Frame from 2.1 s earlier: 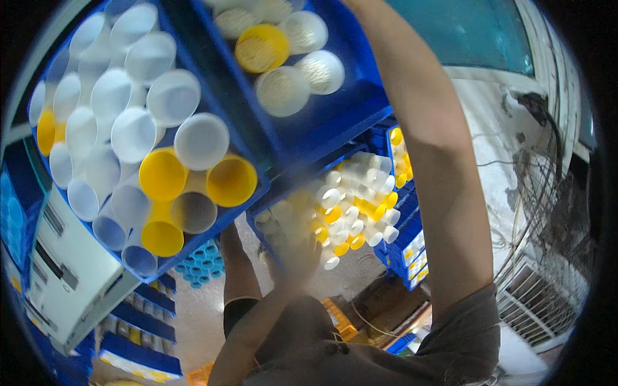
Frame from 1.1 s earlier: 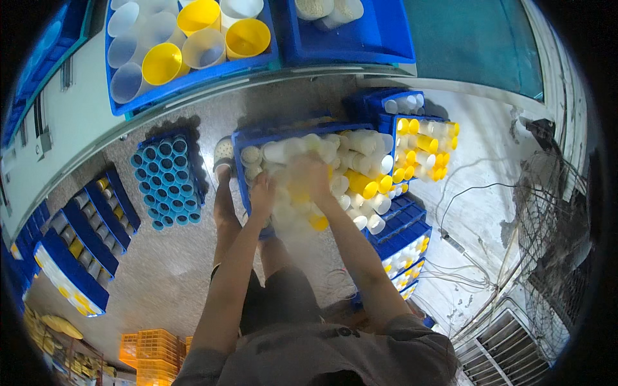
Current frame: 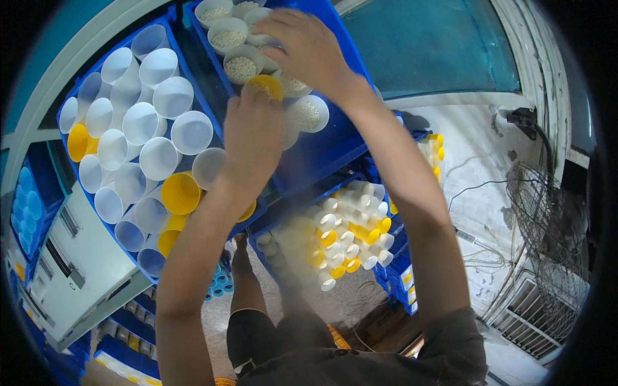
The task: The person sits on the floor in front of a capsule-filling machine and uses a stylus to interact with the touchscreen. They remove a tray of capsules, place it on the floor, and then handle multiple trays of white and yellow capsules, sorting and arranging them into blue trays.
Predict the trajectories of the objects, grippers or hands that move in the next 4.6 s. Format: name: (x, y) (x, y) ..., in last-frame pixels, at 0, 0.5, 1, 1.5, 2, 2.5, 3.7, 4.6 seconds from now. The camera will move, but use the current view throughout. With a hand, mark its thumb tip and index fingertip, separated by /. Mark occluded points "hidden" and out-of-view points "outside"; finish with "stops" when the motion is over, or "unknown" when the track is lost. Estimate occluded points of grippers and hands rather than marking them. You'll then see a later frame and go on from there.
empty-able blue plastic tray: (304, 101) (304, 101) (304, 101) (304, 101) (304, 101) (304, 101) (304, 101) (305, 44)
yellow and white cup pair: (270, 104) (320, 176) (279, 308) (290, 282) (288, 273) (293, 287) (293, 287) hidden
bunch of white cups: (263, 31) (300, 173) (326, 278) (276, 254) (300, 264) hidden hidden hidden
bunch of white cups: (303, 101) (303, 101) (303, 101) (303, 101) (303, 101) (294, 83) (295, 327) hidden
bunch of white cups: hidden hidden hidden hidden hidden (258, 28) (295, 283) hidden
left hand: (273, 112)/(269, 98) (316, 244)/(318, 223) (286, 319)/(286, 314) (296, 298)/(295, 295) (304, 286)/(302, 283) (312, 96)/(307, 91) (301, 335)/(299, 330) (303, 322)/(299, 321)
right hand: (262, 45)/(255, 32) (251, 38)/(255, 33) (347, 283)/(344, 280) (283, 266)/(280, 261) (301, 271)/(300, 268) (289, 37)/(285, 26) (310, 289)/(304, 285) (277, 272)/(270, 261)

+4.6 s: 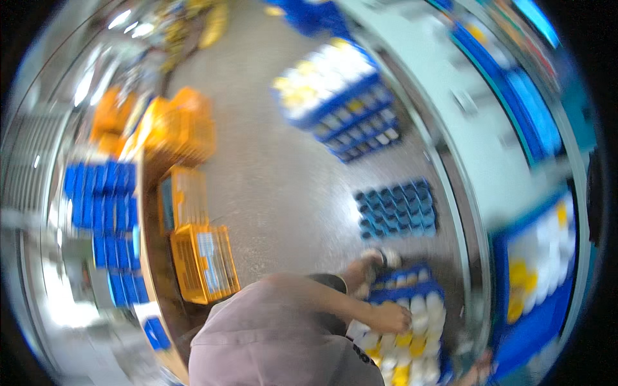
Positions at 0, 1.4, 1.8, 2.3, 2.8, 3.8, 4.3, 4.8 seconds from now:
empty-able blue plastic tray: (534, 330) (340, 104) (179, 182) (163, 176) (164, 139) (152, 122) (150, 149) (156, 192)
left hand: (396, 332)/(395, 328) (87, 219)/(84, 216) (146, 199)/(148, 197) (144, 204)/(147, 208) (142, 154)/(143, 157) (135, 137)/(135, 138) (142, 159)/(143, 158) (153, 199)/(157, 200)
right hand: (451, 318)/(456, 313) (277, 199)/(304, 193) (159, 151)/(156, 138) (147, 127)/(139, 122) (157, 106)/(158, 105) (151, 95)/(151, 94) (139, 133)/(141, 132) (140, 185)/(143, 184)

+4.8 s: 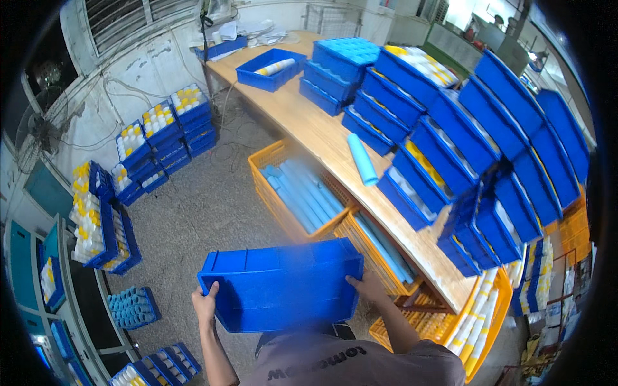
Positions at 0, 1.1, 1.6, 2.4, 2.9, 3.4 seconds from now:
empty-able blue plastic tray: (280, 287) (225, 60) (238, 55) (238, 55) (238, 55) hidden
green tool with metal nozzle: hidden (248, 57) (256, 58) (255, 48) (186, 79) (190, 133)
left hand: (216, 283)/(215, 284) (149, 162)/(150, 168) (161, 163)/(163, 167) (140, 152)/(142, 154) (175, 95)/(177, 99) (190, 109)/(194, 114)
right hand: (347, 278)/(353, 280) (218, 70)/(218, 75) (261, 60)/(265, 61) (252, 65)/(257, 60) (190, 91)/(199, 85) (187, 146)/(191, 150)

